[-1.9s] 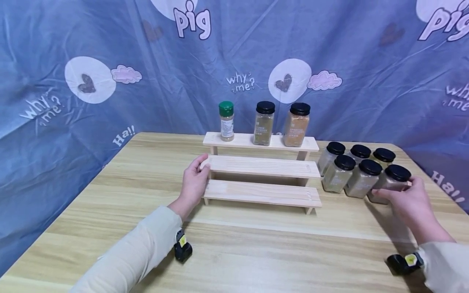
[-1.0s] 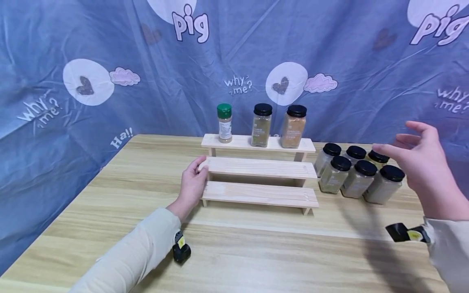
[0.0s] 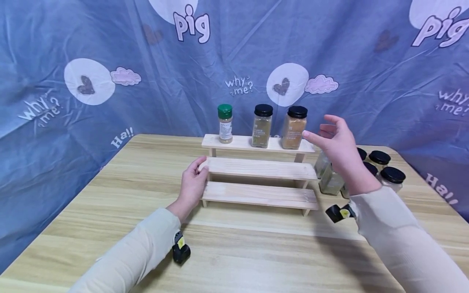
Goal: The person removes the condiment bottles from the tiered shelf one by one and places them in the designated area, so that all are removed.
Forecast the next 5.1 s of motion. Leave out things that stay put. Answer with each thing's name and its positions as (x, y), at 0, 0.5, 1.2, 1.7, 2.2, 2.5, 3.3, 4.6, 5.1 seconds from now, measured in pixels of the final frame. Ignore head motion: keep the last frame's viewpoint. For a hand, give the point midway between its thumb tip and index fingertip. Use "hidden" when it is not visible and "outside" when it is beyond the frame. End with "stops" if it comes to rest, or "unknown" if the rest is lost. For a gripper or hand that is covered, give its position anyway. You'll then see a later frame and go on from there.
black-lidded jar of orange spice: (294, 128) (294, 128) (294, 127) (295, 127) (297, 128) (300, 126) (318, 135) (353, 173) (354, 185)
right hand: (323, 122) (305, 122) (295, 124) (296, 125) (296, 126) (300, 124) (317, 134) (351, 175) (350, 188)

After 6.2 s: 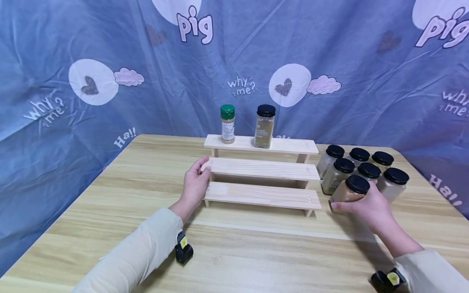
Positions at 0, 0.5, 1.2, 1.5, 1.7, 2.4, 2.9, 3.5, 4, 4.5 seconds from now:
right hand: (348, 198) (344, 199) (357, 181) (360, 169) (354, 158) (313, 138) (293, 135) (273, 128) (269, 126) (268, 127)

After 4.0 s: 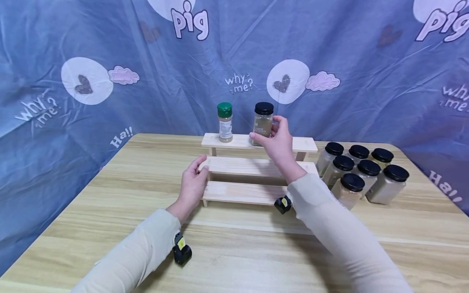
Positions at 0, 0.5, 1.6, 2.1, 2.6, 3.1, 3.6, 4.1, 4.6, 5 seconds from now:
black-lidded jar of olive-green spice: (262, 125) (262, 124) (271, 118) (296, 114) (332, 121) (358, 137) (386, 157) (405, 174) (396, 187) (389, 194)
right hand: (267, 124) (266, 125) (276, 118) (301, 115) (335, 122) (365, 136) (394, 159) (411, 175) (399, 186) (392, 195)

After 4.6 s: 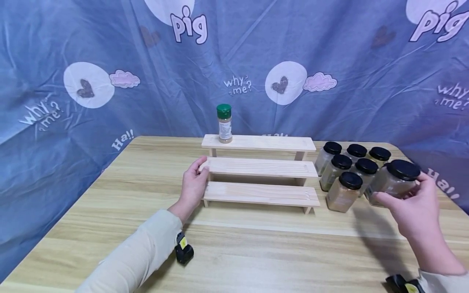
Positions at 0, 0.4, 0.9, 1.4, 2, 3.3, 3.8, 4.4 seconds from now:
black-lidded jar of olive-green spice: (391, 183) (384, 190) (375, 195) stops
right hand: (396, 183) (389, 192) (385, 198) (374, 199) (380, 193) (364, 143) (329, 139) (293, 133)

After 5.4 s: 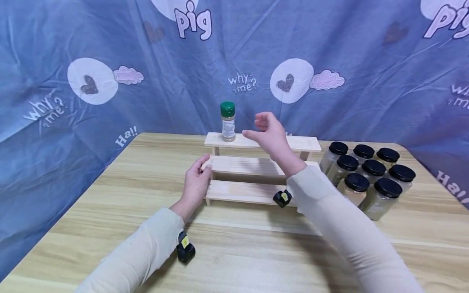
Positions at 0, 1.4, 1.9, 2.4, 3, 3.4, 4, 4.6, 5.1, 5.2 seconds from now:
green-capped spice bottle: (228, 121) (228, 121) (229, 122) (233, 118) (255, 111) (279, 113) (320, 124) (359, 137) (394, 148) (402, 151)
right hand: (254, 124) (230, 118) (230, 121) (235, 118) (257, 111) (281, 112) (322, 123) (364, 137) (400, 149) (407, 152)

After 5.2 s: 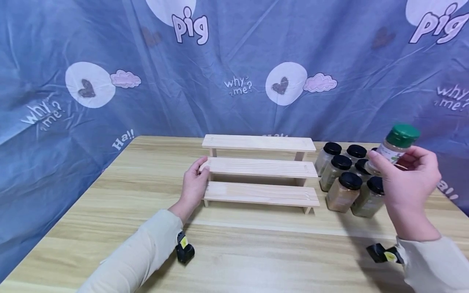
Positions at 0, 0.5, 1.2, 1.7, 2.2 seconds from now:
green-capped spice bottle: (391, 150) (427, 164) (416, 192) (405, 200) hidden
right hand: (396, 150) (429, 165) (416, 191) (404, 202) unknown

